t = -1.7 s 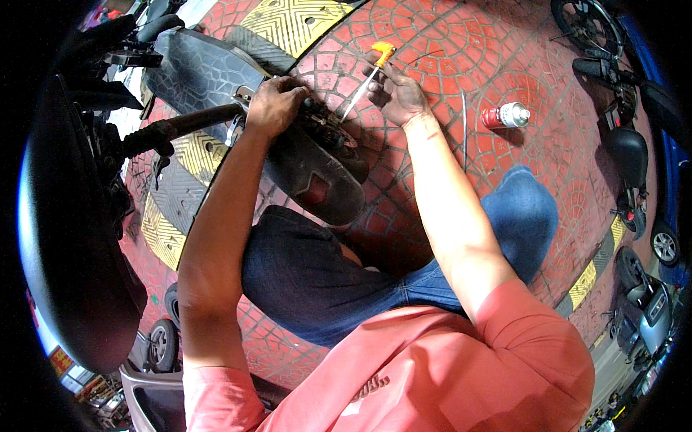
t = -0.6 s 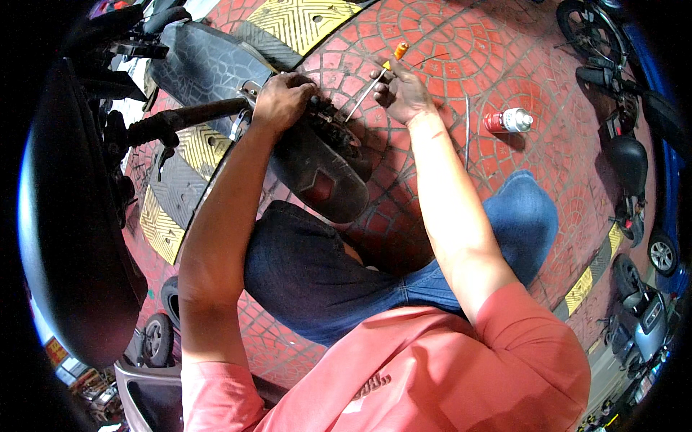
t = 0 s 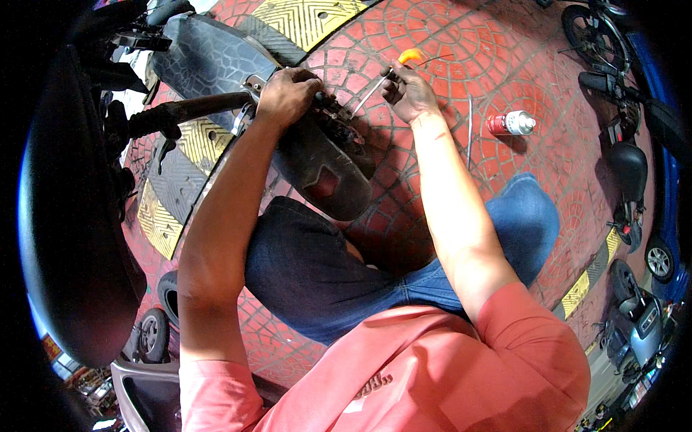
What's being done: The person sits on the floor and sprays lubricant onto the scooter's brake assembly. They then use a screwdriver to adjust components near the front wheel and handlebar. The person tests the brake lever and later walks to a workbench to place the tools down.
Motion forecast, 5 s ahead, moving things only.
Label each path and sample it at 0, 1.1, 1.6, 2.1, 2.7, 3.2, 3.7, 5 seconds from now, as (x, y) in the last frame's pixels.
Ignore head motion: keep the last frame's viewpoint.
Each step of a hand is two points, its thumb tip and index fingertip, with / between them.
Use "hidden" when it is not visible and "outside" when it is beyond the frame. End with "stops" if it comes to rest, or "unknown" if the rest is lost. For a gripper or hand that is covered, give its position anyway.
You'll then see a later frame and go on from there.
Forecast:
orange T-handle hex key: (387, 75) (380, 77) (387, 74) (388, 74) (379, 78) (389, 83) (390, 79) (388, 59)
left hand: (314, 86)/(320, 82) (308, 89)/(315, 83) (315, 85)/(313, 82) (305, 91)/(317, 81) (309, 87)/(315, 82) (325, 80)/(318, 84) (326, 88)/(326, 86) (321, 99)/(327, 97)
right hand: (397, 58)/(389, 64) (393, 61)/(385, 63) (397, 59)/(389, 64) (398, 60)/(388, 64) (401, 50)/(406, 51) (394, 56)/(406, 59) (398, 61)/(398, 71) (435, 18)/(421, 36)

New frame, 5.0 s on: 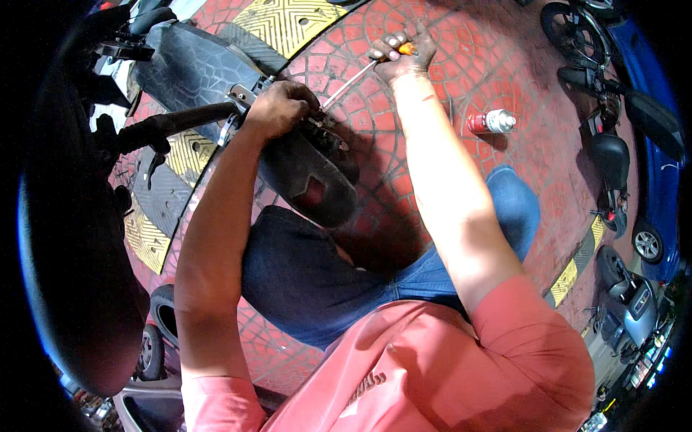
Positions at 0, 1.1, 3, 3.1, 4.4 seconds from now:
orange T-handle hex key: (372, 65) (364, 68) hidden hidden (336, 44)
long yellow-handled screwdriver: (451, 112) (451, 112) (451, 112) (451, 112) (321, 82)
left hand: (306, 106)/(312, 105) (315, 108)/(317, 103) (303, 79)/(285, 69) (306, 77)/(291, 70) (362, 64)/(377, 81)
right hand: (418, 23)/(404, 41) (405, 22)/(387, 38) (422, 69)/(432, 66) (433, 87)/(443, 87) (512, 77)/(537, 80)

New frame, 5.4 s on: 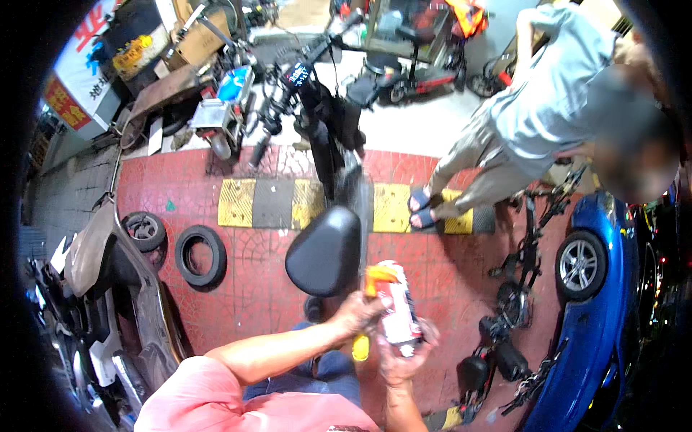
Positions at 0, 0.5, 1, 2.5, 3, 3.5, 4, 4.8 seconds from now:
orange T-handle hex key: (373, 283) (134, 272) (101, 195) (113, 136) (142, 84) (151, 83) stops
long yellow-handled screwdriver: (362, 313) (169, 299) (132, 243) (120, 153) (147, 93) (156, 90) (149, 95) (149, 95)
red and white spray can: (397, 308) (162, 276) (126, 218) (142, 85) (171, 72) stops
left hand: (385, 300)/(385, 304) (142, 272)/(165, 274) (111, 210)/(126, 209) (118, 156)/(119, 158) (144, 101)/(145, 99) (154, 99)/(153, 98) (145, 122)/(146, 126) (153, 118)/(150, 120)
right hand: (377, 339)/(418, 324) (341, 310)/(351, 286) (299, 89)/(305, 64) (139, 86)/(144, 77) (166, 75)/(174, 67) (167, 78)/(180, 68) (139, 81)/(143, 81) (158, 219)/(156, 229)

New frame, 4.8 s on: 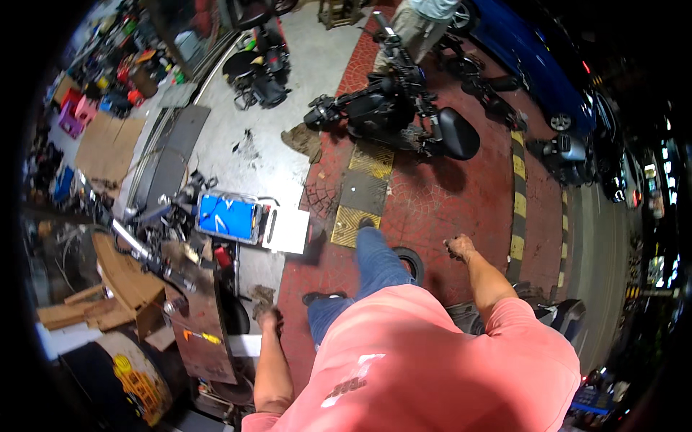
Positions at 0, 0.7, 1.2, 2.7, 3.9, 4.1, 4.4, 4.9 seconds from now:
black electric scooter with seat: (398, 121) (412, 103) (406, 109) (419, 113) (415, 112) (419, 109) (422, 107) (413, 110)
left hand: (273, 306)/(276, 310) (427, 134)/(426, 140) (358, 154)/(346, 151) (342, 165)/(314, 145) (345, 156)/(308, 150) (351, 150)/(323, 133) (350, 148)/(321, 133) (329, 166)/(296, 157)
right hand: (444, 239)/(449, 243) (476, 162)/(479, 162) (447, 68)/(444, 48) (409, 73)/(409, 72) (394, 79)/(394, 79) (399, 75)/(399, 74) (411, 74)/(413, 74) (414, 73)/(413, 71)

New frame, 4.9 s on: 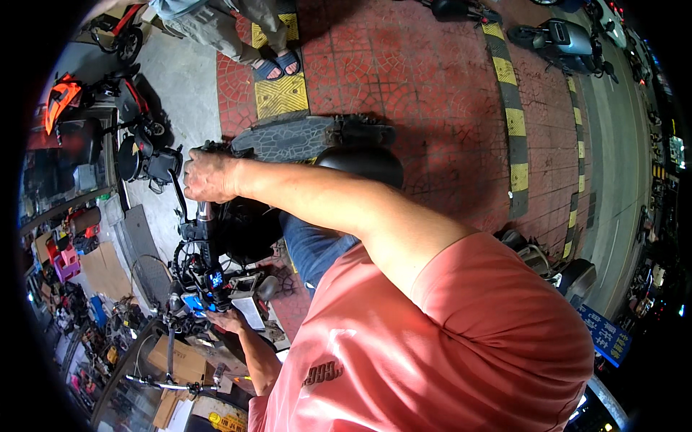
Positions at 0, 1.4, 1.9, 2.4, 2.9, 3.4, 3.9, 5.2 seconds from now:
right hand: (210, 190)/(208, 186) (216, 161)/(212, 163) (215, 169)/(211, 172) (219, 171)/(214, 174) (218, 183)/(211, 184) (221, 186)/(211, 186) (222, 186)/(213, 184) (215, 167)/(210, 172)

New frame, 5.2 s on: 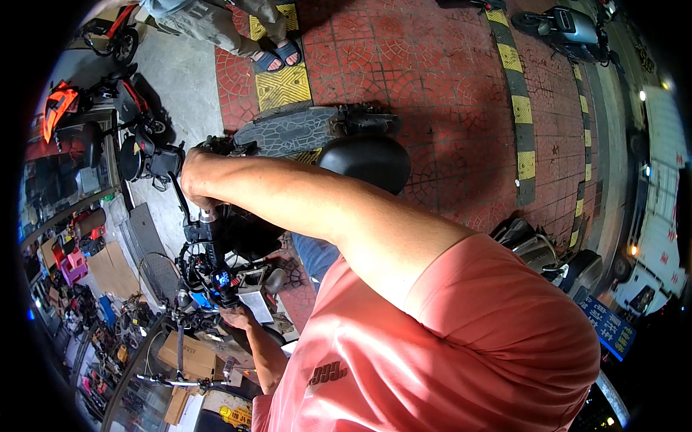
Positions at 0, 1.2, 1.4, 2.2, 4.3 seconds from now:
black electric scooter with seat: (292, 135) (244, 208) (247, 203) (243, 204) (240, 212)
right hand: (212, 166)/(207, 171) (205, 178)/(197, 180) (215, 174)/(200, 174) (219, 161)/(214, 158) (215, 169)/(206, 170)

